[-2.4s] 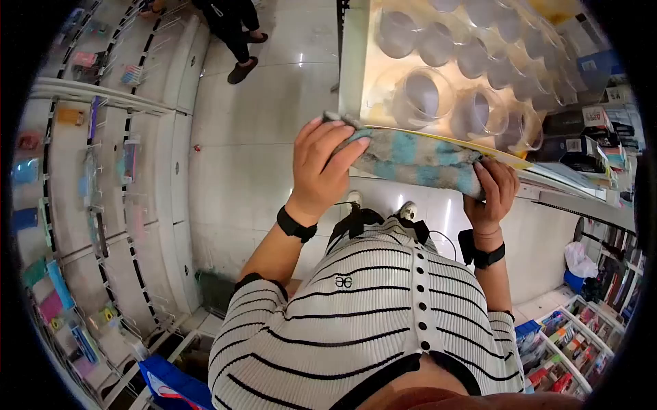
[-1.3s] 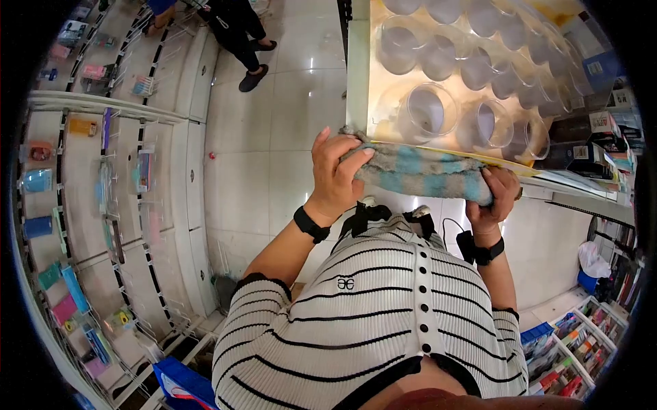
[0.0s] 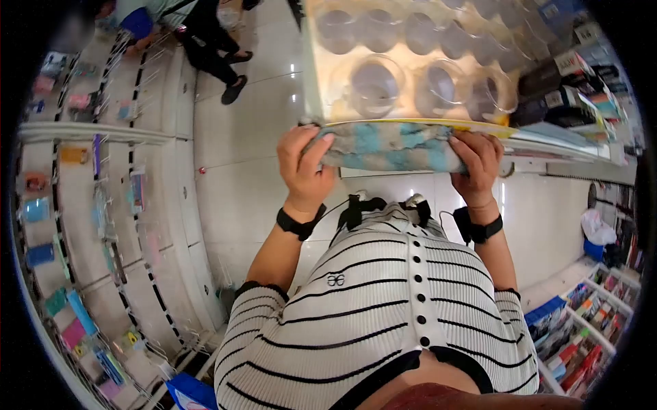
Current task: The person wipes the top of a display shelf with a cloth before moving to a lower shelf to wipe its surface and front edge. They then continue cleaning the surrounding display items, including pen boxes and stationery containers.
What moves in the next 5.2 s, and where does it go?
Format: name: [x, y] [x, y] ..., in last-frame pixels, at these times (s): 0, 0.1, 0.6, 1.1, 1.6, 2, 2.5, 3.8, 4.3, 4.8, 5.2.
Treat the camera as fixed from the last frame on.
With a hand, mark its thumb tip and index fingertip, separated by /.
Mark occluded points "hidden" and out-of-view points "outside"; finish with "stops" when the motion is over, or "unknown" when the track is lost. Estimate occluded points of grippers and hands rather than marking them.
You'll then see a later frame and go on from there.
blue and gray striped cloth: [390, 147] [389, 146] [399, 149] [415, 144] [420, 143] [415, 145] [414, 147] [470, 150] [508, 150] [491, 152] [454, 150]
left hand: [317, 154]/[327, 137] [315, 156]/[328, 138] [326, 156]/[338, 143] [338, 157]/[360, 133] [339, 161]/[362, 132] [343, 161]/[364, 133] [348, 163]/[369, 136] [426, 158]/[441, 137] [488, 160]/[498, 142] [466, 160]/[479, 143] [417, 158]/[434, 140]
right hand: [456, 162]/[451, 138] [457, 163]/[452, 140] [470, 158]/[460, 140] [477, 159]/[477, 136] [471, 162]/[477, 132] [468, 163]/[475, 134] [459, 166]/[467, 136] [507, 159]/[500, 145] [530, 164]/[530, 144] [522, 165]/[522, 148] [490, 166]/[490, 145]

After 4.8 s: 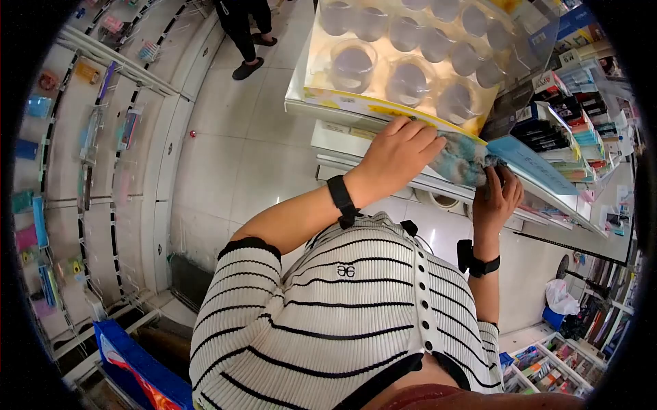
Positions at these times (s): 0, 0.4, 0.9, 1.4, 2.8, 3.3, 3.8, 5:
blue and gray striped cloth: [455, 158] [416, 144] [370, 130] [354, 126] [354, 125] [355, 125] [361, 126] [492, 173]
left hand: [425, 153]/[441, 140] [376, 137]/[395, 123] [324, 125]/[342, 110] [308, 117]/[325, 103] [301, 120]/[323, 104] [299, 124]/[326, 104] [301, 127]/[329, 105] [446, 172]/[476, 156]
right hand: [488, 185]/[489, 164] [452, 174]/[454, 149] [413, 162]/[417, 137] [391, 150]/[407, 132] [393, 152]/[402, 130] [395, 153]/[401, 129] [403, 157]/[402, 129] [514, 190]/[517, 178]

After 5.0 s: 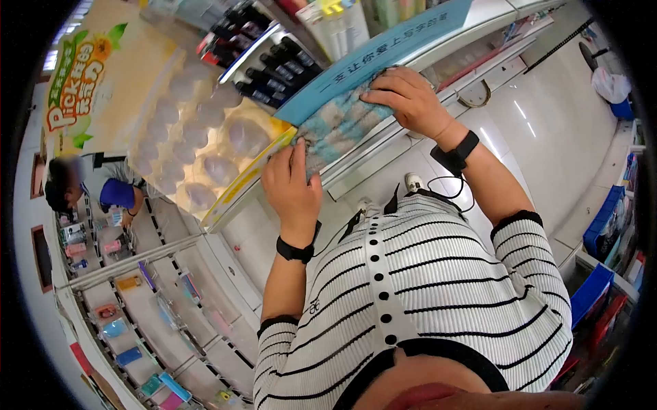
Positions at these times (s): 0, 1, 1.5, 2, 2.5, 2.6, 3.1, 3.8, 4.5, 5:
blue and gray striped cloth: [339, 125] [388, 89] [311, 170] [243, 204] [227, 221] [228, 219] [238, 212] [299, 158] [370, 150] [372, 142]
left hand: [307, 173]/[301, 142] [352, 122]/[348, 101] [279, 205]/[279, 188] [226, 231]/[221, 215] [214, 243]/[207, 227] [216, 244]/[208, 227] [226, 237]/[212, 222] [275, 202]/[262, 177] [357, 171]/[347, 160] [359, 163]/[353, 156]
right hand: [393, 96]/[366, 94] [426, 75]/[413, 54] [374, 143]/[342, 139] [285, 187]/[256, 181] [264, 212]/[230, 208] [266, 207]/[233, 206] [285, 193]/[247, 194] [354, 132]/[319, 130] [385, 138]/[388, 125] [385, 132]/[388, 123]

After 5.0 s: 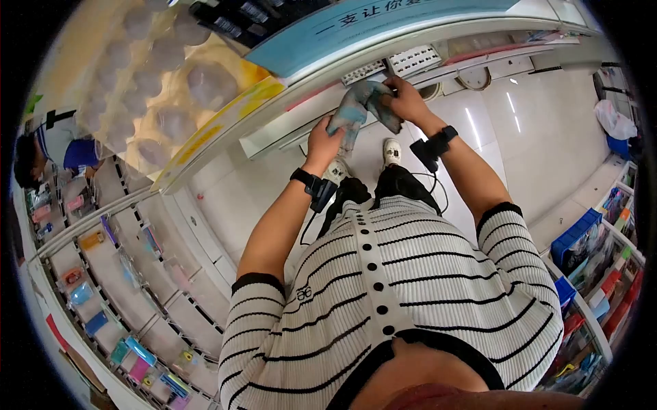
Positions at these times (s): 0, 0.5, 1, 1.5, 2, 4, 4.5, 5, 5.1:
blue and gray striped cloth: [361, 105] [284, 147] [211, 156] [207, 155] [207, 156] [214, 152] [208, 157] [191, 176] [183, 181]
left hand: [342, 125]/[337, 117] [242, 200]/[242, 175] [187, 190]/[184, 175] [188, 190]/[179, 173] [189, 192]/[180, 175] [191, 193]/[181, 173] [190, 195]/[181, 174] [178, 203]/[171, 186] [173, 207]/[166, 192]
right hand: [380, 97]/[384, 88] [369, 137]/[340, 134] [269, 138]/[235, 135] [267, 138]/[235, 126] [260, 139]/[233, 128] unknown

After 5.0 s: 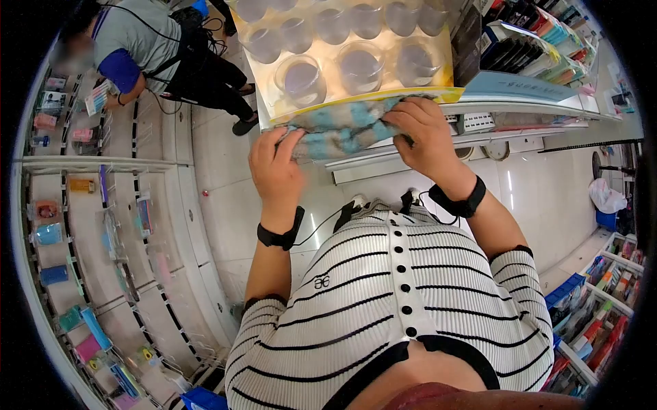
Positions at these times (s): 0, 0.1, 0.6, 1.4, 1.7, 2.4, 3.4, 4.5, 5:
blue and gray striped cloth: [342, 129] [325, 132] [296, 147] [530, 115] [554, 115] [567, 112] [571, 114] [584, 146] [527, 212]
left hand: [284, 157]/[299, 132] [271, 161]/[285, 136] [247, 177]/[249, 153] [490, 139]/[510, 120] [531, 128]/[547, 117] [558, 135]/[570, 128] [562, 133]/[576, 127] [570, 151]/[576, 139] [505, 249]/[507, 237]
right hand: [402, 134]/[388, 116] [384, 135]/[368, 118] [359, 154]/[336, 141] [551, 118]/[551, 108] [564, 125]/[565, 113] [577, 111]/[572, 101] [576, 109]/[574, 98] [596, 142]/[591, 132] [544, 176]/[534, 171]

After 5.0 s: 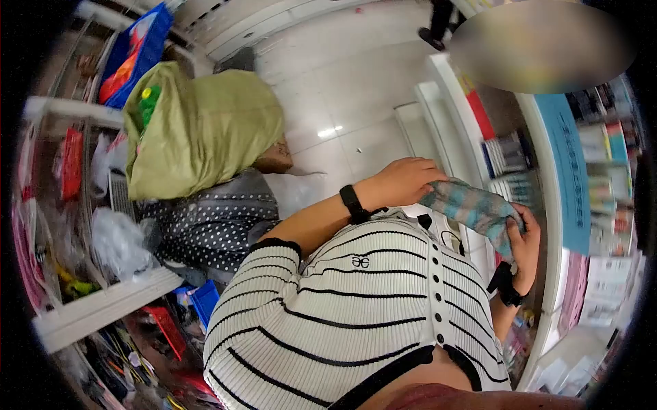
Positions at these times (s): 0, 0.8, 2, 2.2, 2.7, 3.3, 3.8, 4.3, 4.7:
blue and gray striped cloth: [473, 208] [278, 108] [258, 93] [260, 96] [261, 102] [354, 103] [435, 125] [461, 102] [450, 86]
left hand: [428, 190]/[445, 182] [252, 142]/[250, 127] [246, 134]/[236, 125] [248, 136]/[239, 127] [248, 143]/[240, 131] [308, 124]/[312, 108] [396, 112]/[407, 103] [447, 80]/[453, 80] [436, 72]/[444, 73]
right hand: [511, 222]/[511, 207] [300, 79]/[296, 74] [268, 62]/[260, 64] [273, 63]/[265, 64] [277, 68]/[270, 67] [387, 92]/[386, 80] [459, 140]/[461, 132] [468, 127]/[474, 118] [450, 105]/[461, 99]

